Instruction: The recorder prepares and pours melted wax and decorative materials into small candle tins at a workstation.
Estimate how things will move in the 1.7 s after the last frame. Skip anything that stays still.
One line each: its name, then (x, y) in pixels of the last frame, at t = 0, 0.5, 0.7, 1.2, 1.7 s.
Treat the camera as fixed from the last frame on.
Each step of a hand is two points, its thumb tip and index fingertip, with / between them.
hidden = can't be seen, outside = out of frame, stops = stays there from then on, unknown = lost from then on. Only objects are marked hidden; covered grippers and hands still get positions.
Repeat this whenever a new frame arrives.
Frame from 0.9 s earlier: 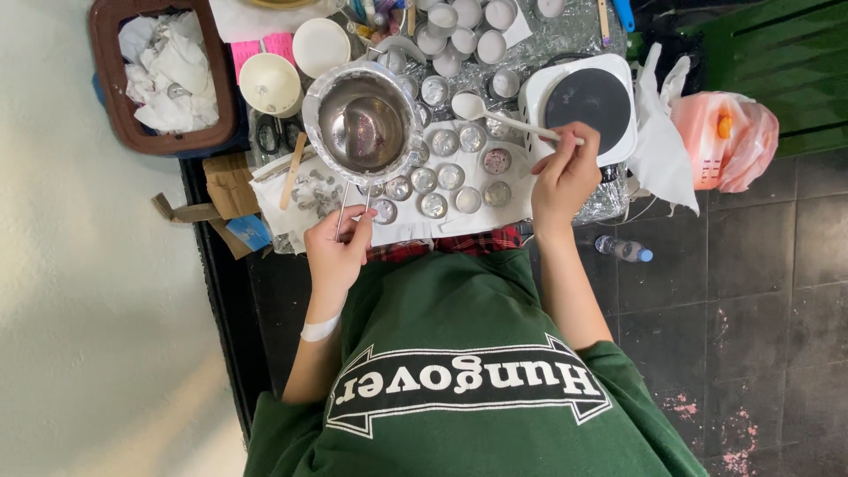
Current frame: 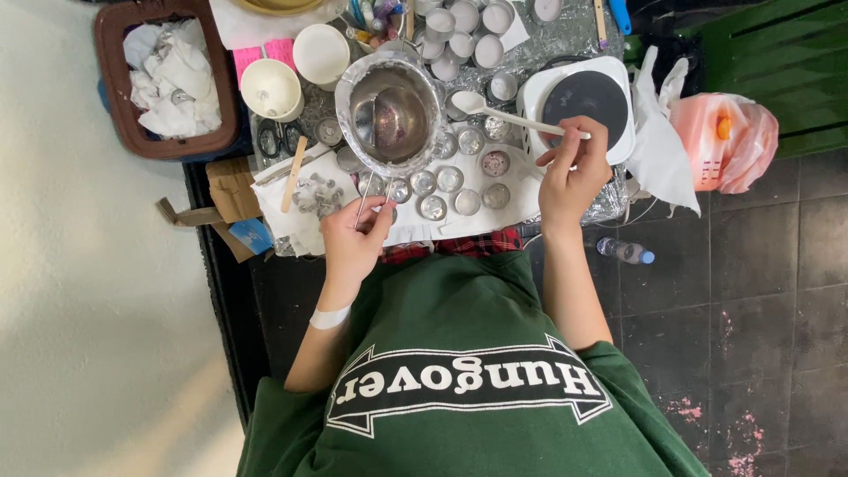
long white plastic spoon: (518, 121) (525, 128) (532, 128) (567, 123) (438, 161)
left hand: (389, 207)/(390, 202) (378, 212)/(379, 206) (379, 213)/(380, 207) (383, 218)/(385, 212) (385, 224)/(392, 220)
right hand: (573, 125)/(566, 124) (584, 138)/(574, 134) (594, 143)/(585, 140) (650, 170)/(640, 162) (489, 185)/(490, 169)

